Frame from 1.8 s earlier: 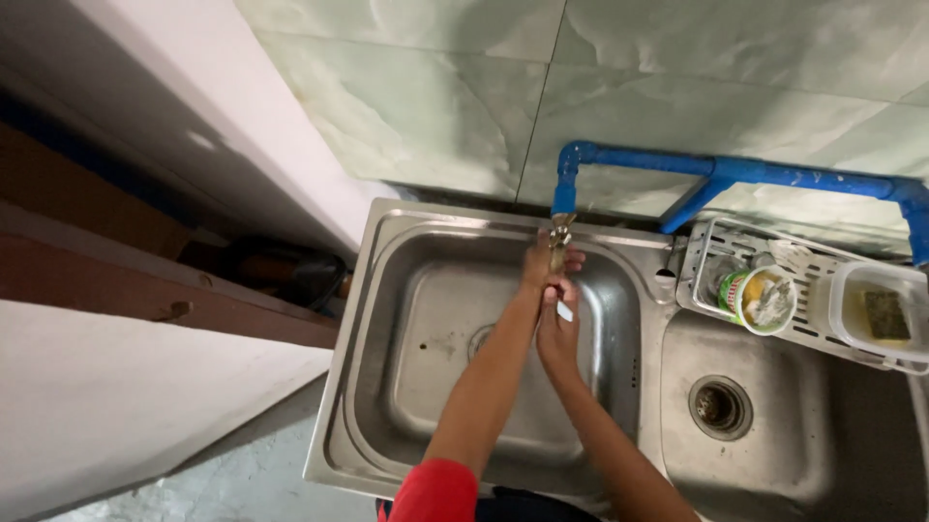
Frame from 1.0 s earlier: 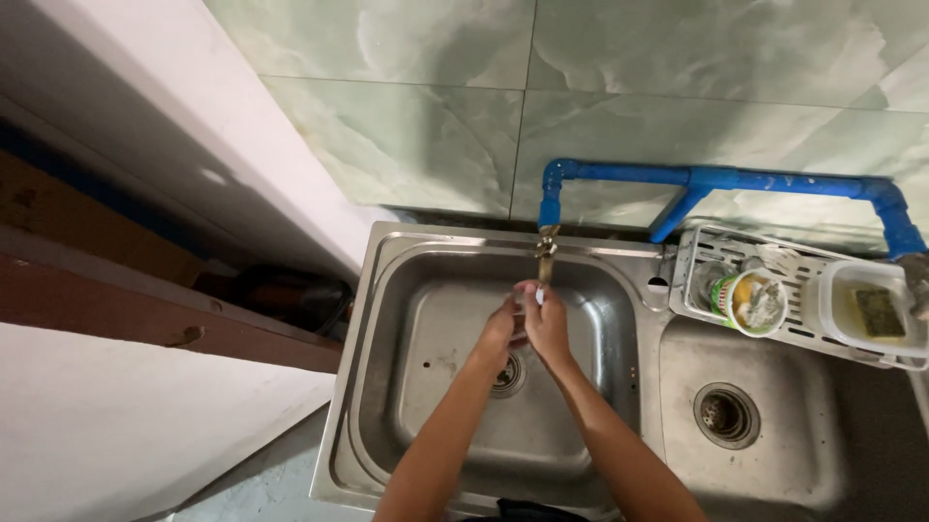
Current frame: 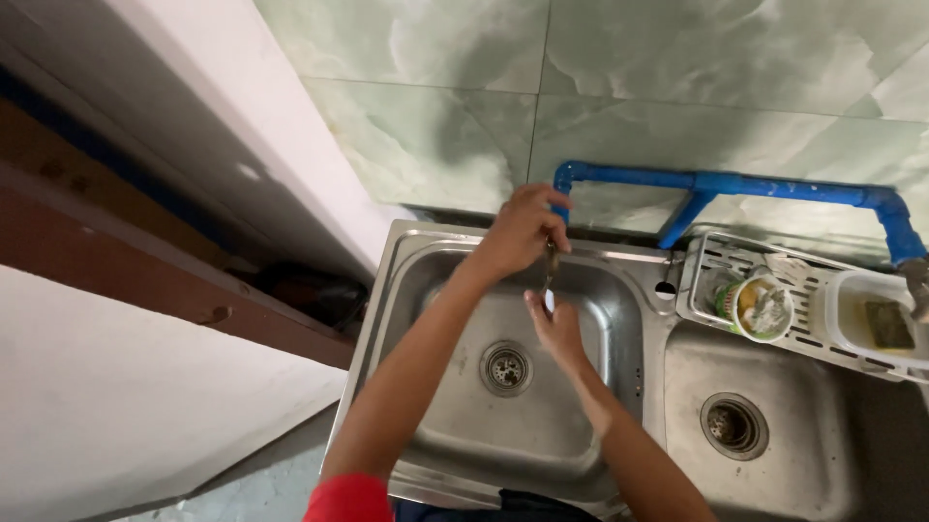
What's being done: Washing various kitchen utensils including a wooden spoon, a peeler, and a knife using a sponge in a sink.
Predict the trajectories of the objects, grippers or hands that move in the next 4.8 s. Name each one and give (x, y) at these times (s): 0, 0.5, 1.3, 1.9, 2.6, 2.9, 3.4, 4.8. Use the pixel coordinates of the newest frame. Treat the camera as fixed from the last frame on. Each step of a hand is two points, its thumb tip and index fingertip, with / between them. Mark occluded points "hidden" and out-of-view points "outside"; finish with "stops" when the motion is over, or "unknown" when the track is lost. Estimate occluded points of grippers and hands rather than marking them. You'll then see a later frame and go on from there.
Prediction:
white and light blue peeler: (549, 302) (544, 373) (607, 347) (573, 352) (575, 372) (663, 407) (631, 385) outside
brass tap handle: (553, 238) (544, 242) (569, 227) stops
left hand: (549, 243)/(563, 239) (543, 260)/(547, 236) (523, 344)/(539, 362) (501, 358)/(524, 365) (545, 444)/(557, 411) (475, 504)/(515, 460) (488, 385)/(486, 361) outside
right hand: (528, 298)/(534, 320) (537, 383)/(543, 389) (612, 368)/(594, 363) (567, 378)/(557, 378) (566, 398)/(558, 385) (711, 450)/(677, 424) (658, 437)/(640, 434) outside

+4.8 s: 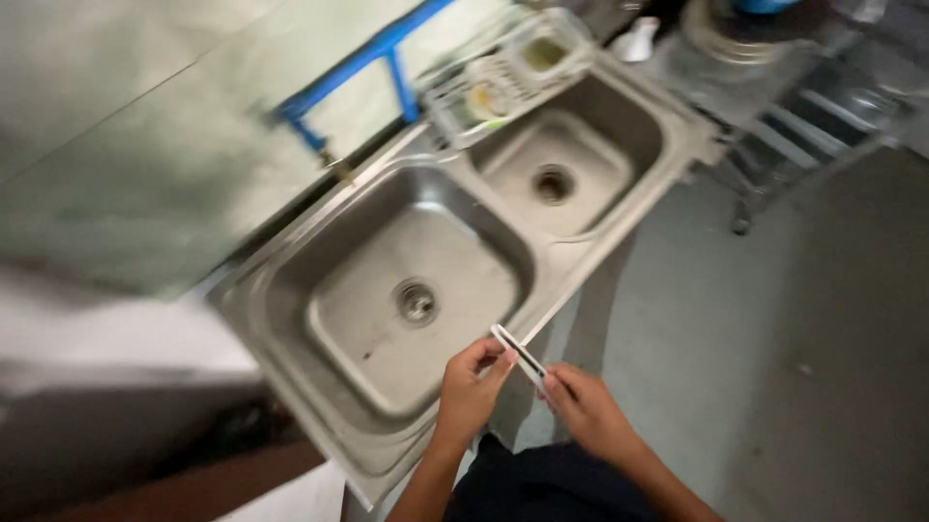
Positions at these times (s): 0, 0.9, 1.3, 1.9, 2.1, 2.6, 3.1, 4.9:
white and light blue peeler: (521, 358) outside outside outside outside outside outside hidden
left hand: (515, 360)/(513, 355) outside outside outside outside outside outside (683, 462)/(689, 451)
right hand: (548, 381)/(542, 394) outside outside outside outside outside outside (815, 135)/(815, 122)

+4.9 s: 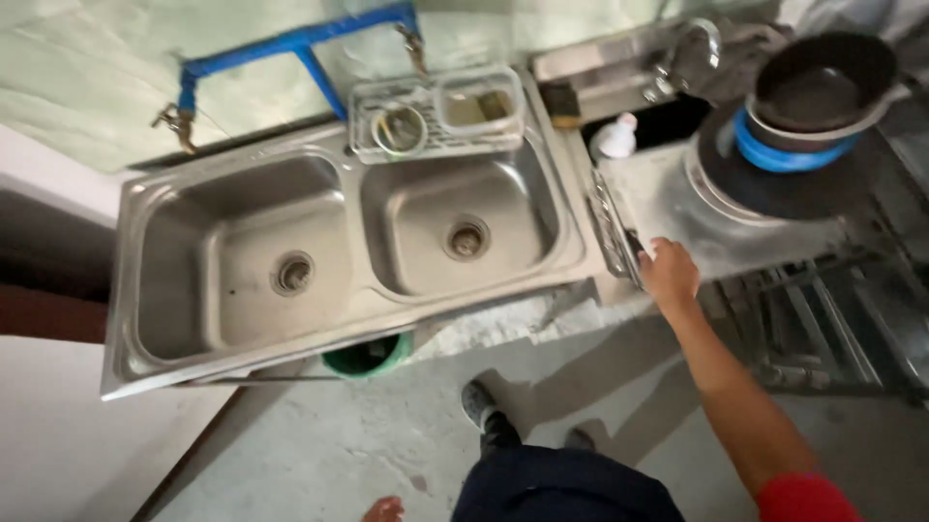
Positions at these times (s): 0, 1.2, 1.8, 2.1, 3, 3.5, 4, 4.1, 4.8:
black-handled knife: (624, 232) (478, 191) (268, 200) (237, 202) (202, 187) (218, 195) (226, 201) (225, 202) (219, 212)
brass tap handle: (168, 117) (168, 117) (160, 129) (99, 119) (25, 95) stops
left hand: (381, 479)/(398, 475) (163, 155)/(146, 154) (174, 105)/(179, 115) (141, 100)/(142, 105) (209, 195)/(226, 198) (204, 183)/(220, 184) (218, 187)/(227, 187) (214, 189)/(225, 189) (173, 156)/(186, 157)
right hand: (639, 257)/(650, 246) (487, 215)/(490, 202) (287, 220)/(290, 207) (255, 220)/(259, 205) (225, 215)/(234, 203) (229, 230)/(248, 223) (230, 234)/(248, 229) (235, 235)/(253, 230) (241, 248)/(258, 242)

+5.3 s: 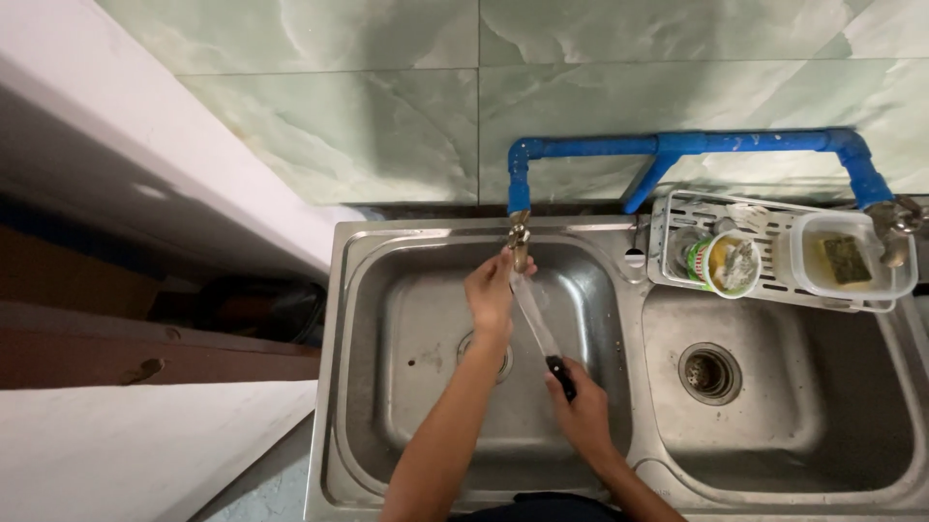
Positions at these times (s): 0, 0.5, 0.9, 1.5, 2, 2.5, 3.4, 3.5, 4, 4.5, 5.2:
black-handled knife: (539, 328) (539, 329) (538, 326) (533, 314) (522, 293) (520, 292) (522, 304) (522, 312) (534, 326) (542, 325) (544, 339)
left hand: (516, 255)/(526, 257) (507, 249)/(516, 249) (513, 255)/(521, 259) (538, 302)/(544, 295) (535, 309)/(540, 288) (542, 309)/(531, 310) (505, 267)/(503, 277) (499, 254)/(501, 267) (505, 254)/(512, 241) (525, 273)/(529, 266) (518, 267)/(524, 264)
right hand: (550, 375)/(557, 360) (549, 376)/(557, 360) (550, 375)/(556, 361) (543, 361)/(549, 348) (532, 342)/(537, 322) (529, 340)/(537, 322) (531, 358)/(535, 343) (532, 361)/(537, 346) (550, 373)/(556, 352) (548, 367)/(556, 353) (557, 387)/(560, 378)

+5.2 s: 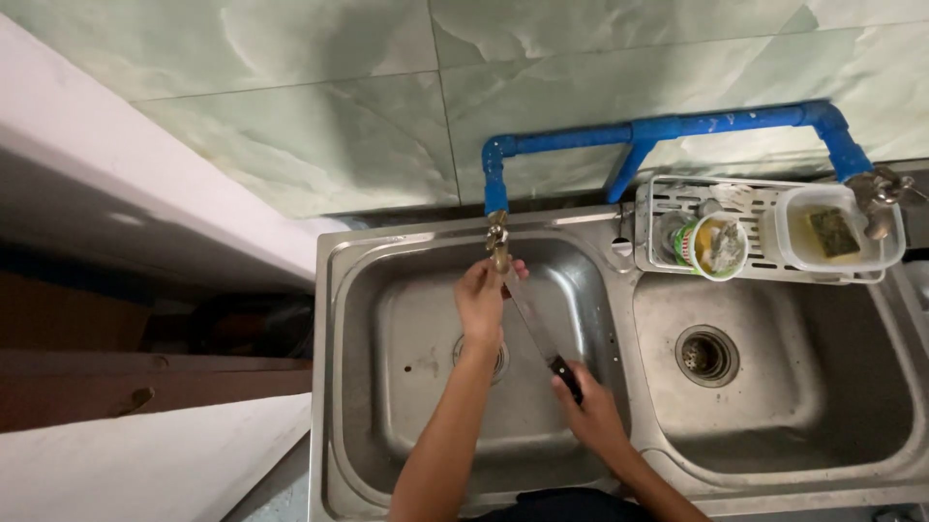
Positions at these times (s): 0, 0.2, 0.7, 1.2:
black-handled knife: (539, 332) (546, 334) (520, 306) (484, 263)
left hand: (506, 263)/(512, 259) (515, 269)/(519, 264) (506, 274)/(515, 272) (503, 280)/(511, 287)
right hand: (556, 379)/(559, 370) (559, 381)/(561, 372) (531, 347)/(533, 338) (511, 287)/(501, 301)

